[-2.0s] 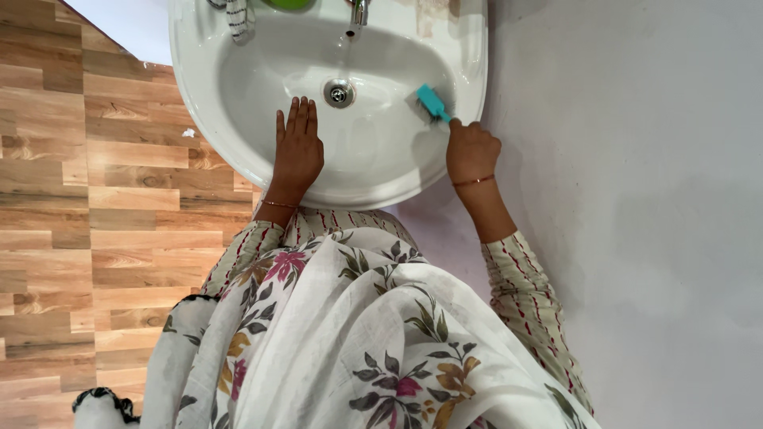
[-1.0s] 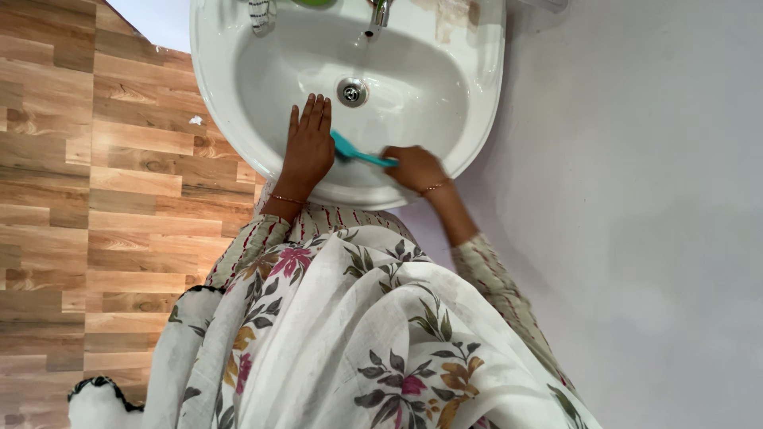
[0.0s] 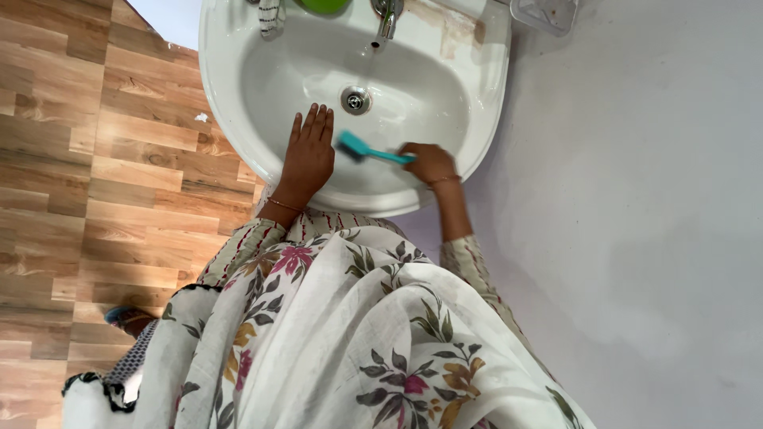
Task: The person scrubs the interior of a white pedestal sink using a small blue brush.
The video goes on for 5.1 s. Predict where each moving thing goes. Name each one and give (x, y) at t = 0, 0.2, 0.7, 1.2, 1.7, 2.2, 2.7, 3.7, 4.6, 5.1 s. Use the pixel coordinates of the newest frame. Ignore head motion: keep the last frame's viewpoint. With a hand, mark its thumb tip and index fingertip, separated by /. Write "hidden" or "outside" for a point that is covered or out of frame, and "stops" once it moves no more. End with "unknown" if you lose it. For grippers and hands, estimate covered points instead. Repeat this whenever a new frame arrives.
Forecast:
small blue scrub brush: (371, 153) (334, 139) (333, 126) (337, 111) (346, 107) (340, 120) (341, 131) (341, 127) (361, 138) (354, 138)
right hand: (403, 167)/(401, 157) (368, 160)/(367, 147) (361, 152)/(361, 140) (361, 142)/(362, 128) (365, 142)/(367, 128) (355, 155)/(358, 139) (362, 164)/(361, 149) (363, 158)/(360, 144) (381, 165)/(378, 153) (371, 167)/(370, 153)

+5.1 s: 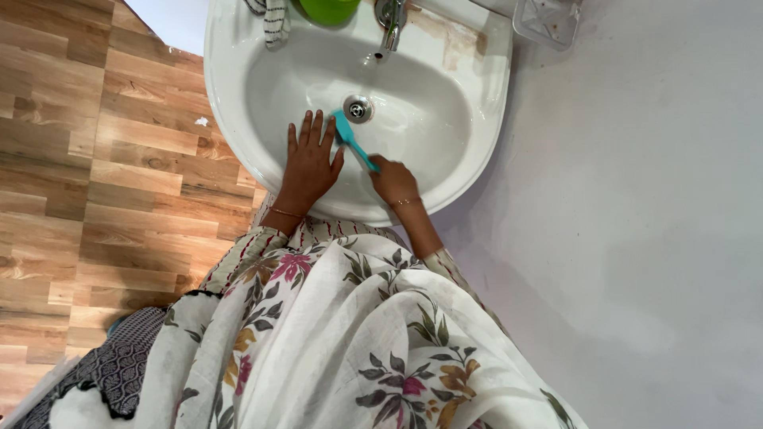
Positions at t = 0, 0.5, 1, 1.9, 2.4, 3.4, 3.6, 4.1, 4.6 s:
small blue scrub brush: (354, 143) (344, 147) (333, 141) (336, 148) (334, 152) (348, 151) (352, 134) (363, 133) (360, 129)
left hand: (340, 151)/(330, 118) (334, 155)/(344, 131) (343, 169)/(348, 156) (346, 175)/(353, 165) (345, 178)/(353, 166) (355, 177)/(361, 170) (353, 161)/(363, 154) (362, 158)/(371, 150) (363, 157)/(372, 153)
right hand: (370, 172)/(369, 158) (373, 181)/(362, 161) (352, 171)/(349, 157) (371, 185)/(358, 172) (368, 193)/(358, 176) (364, 191)/(363, 186) (362, 174)/(363, 168) (366, 173)/(366, 169) (364, 162)/(366, 162)

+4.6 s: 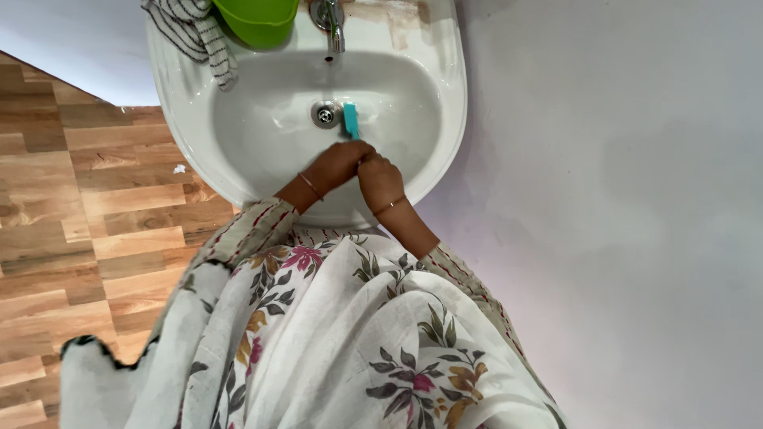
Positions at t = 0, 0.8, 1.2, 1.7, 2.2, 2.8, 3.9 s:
small blue scrub brush: (355, 136) (366, 129) (378, 138) (360, 141) (319, 145) (294, 133) (311, 156)
left hand: (364, 162)/(371, 156) (373, 158)/(381, 151) (383, 166)/(392, 158) (373, 169)/(379, 160) (343, 178)/(346, 166) (319, 167)/(321, 161) (329, 185)/(330, 174)
right hand: (366, 166)/(368, 166) (377, 169)/(377, 170) (383, 174)/(385, 174) (377, 181)/(367, 169) (355, 190)/(345, 179) (332, 181)/(323, 172) (344, 191)/(334, 184)

